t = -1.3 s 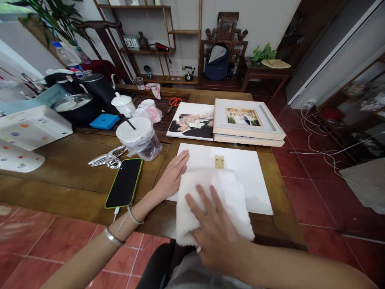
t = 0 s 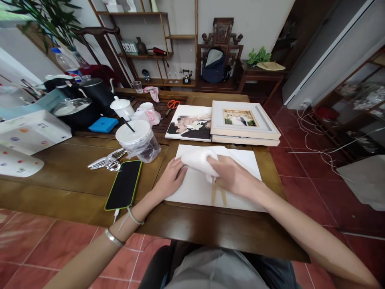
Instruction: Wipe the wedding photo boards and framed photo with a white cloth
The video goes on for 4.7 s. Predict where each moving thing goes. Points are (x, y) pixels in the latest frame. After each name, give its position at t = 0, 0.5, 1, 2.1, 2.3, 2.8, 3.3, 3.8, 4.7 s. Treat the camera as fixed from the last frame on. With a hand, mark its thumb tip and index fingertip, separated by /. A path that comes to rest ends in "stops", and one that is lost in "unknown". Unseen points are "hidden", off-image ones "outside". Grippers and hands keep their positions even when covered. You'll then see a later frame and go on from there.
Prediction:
white fluffy cloth: (203, 160) (214, 150) (267, 165) (261, 204) (257, 187) (251, 171) (251, 180) (243, 176) (234, 165)
right hand: (212, 171)/(204, 165) (218, 160)/(203, 159) (281, 175)/(270, 175) (256, 230)/(251, 235) (259, 212)/(245, 214) (240, 194)/(236, 192) (250, 200)/(240, 201) (232, 200)/(226, 197) (223, 183)/(213, 179)

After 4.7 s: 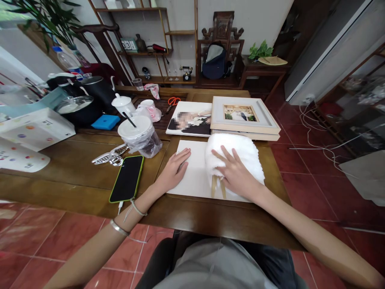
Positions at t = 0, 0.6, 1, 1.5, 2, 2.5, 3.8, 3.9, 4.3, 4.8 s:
white fluffy cloth: (233, 160) (232, 168) (228, 162) (220, 169) (219, 168) (215, 169) (212, 127) (204, 139) (220, 148) (265, 158)
left hand: (188, 163)/(194, 153) (188, 163)/(194, 153) (188, 163)/(194, 153) (187, 163)/(193, 153) (188, 163)/(194, 153) (188, 163)/(194, 153) (191, 166)/(195, 159) (190, 166)/(193, 162) (191, 166)/(195, 159) (191, 166)/(195, 157)
right hand: (223, 177)/(214, 173) (231, 187)/(217, 185) (215, 183)/(208, 178) (214, 193)/(205, 187) (204, 192)/(198, 184) (206, 193)/(198, 185) (203, 144)/(194, 143) (192, 150)/(187, 149) (216, 157)/(201, 150) (281, 169)/(270, 167)

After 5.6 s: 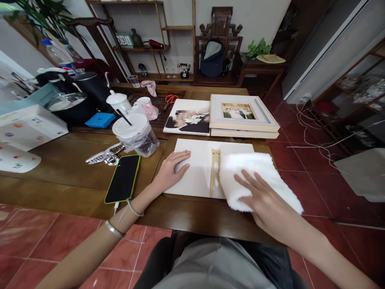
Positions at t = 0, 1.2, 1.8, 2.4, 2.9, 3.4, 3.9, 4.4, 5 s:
white fluffy cloth: (256, 181) (251, 185) (234, 153) (235, 198) (224, 151) (226, 191) (219, 153) (215, 200) (206, 165)
left hand: (189, 164)/(193, 156) (189, 165)/(194, 156) (189, 165)/(194, 157) (189, 165)/(194, 156) (189, 164)/(194, 156) (190, 165)/(194, 157) (186, 161)/(192, 151) (185, 160)/(192, 152) (180, 157)/(187, 147)
right hand: (258, 207)/(237, 202) (261, 212)/(242, 210) (226, 163)/(222, 165) (240, 233)/(220, 229) (219, 164)/(207, 159) (207, 218)/(203, 215) (210, 171)/(201, 160) (195, 231)/(192, 223) (190, 185)/(183, 178)

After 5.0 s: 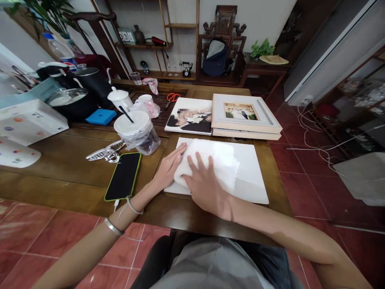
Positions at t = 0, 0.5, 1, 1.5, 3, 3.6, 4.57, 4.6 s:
white fluffy cloth: (208, 165) (210, 196) (205, 170) (201, 148) (257, 142) (248, 155) (245, 153) (245, 153)
left hand: (182, 156)/(189, 147) (186, 159)/(192, 152) (188, 163)/(194, 156) (187, 163)/(190, 161) (188, 162)/(194, 155) stops
right hand: (191, 185)/(184, 177) (204, 229)/(194, 226) unknown

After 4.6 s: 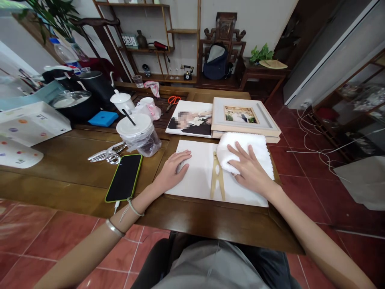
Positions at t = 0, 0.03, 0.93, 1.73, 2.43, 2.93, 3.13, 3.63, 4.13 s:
white fluffy cloth: (245, 155) (245, 155) (239, 156) (243, 200) (231, 160) (228, 187) (226, 165) (223, 161) (218, 195)
right hand: (240, 171)/(229, 166) (240, 172)/(229, 167) (238, 174)/(228, 171) (257, 231)/(236, 227) (225, 177)/(211, 171) (238, 215)/(212, 208) (229, 183)/(209, 173) (207, 182)/(201, 176) (223, 220)/(207, 216)

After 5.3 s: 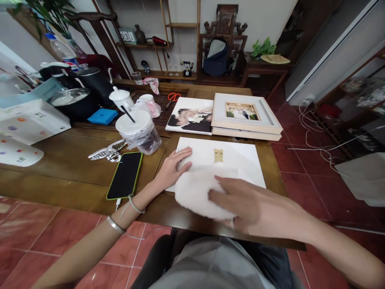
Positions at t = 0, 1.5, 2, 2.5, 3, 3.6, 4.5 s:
white fluffy cloth: (208, 191) (275, 147) (256, 154) (255, 168) (263, 181) (244, 169) (232, 158)
right hand: (229, 209)/(211, 204) (283, 147)/(266, 140) (250, 167)/(243, 169) (258, 187)/(237, 183) (273, 190)/(262, 188) (246, 192)/(227, 187) (221, 173)/(212, 165)

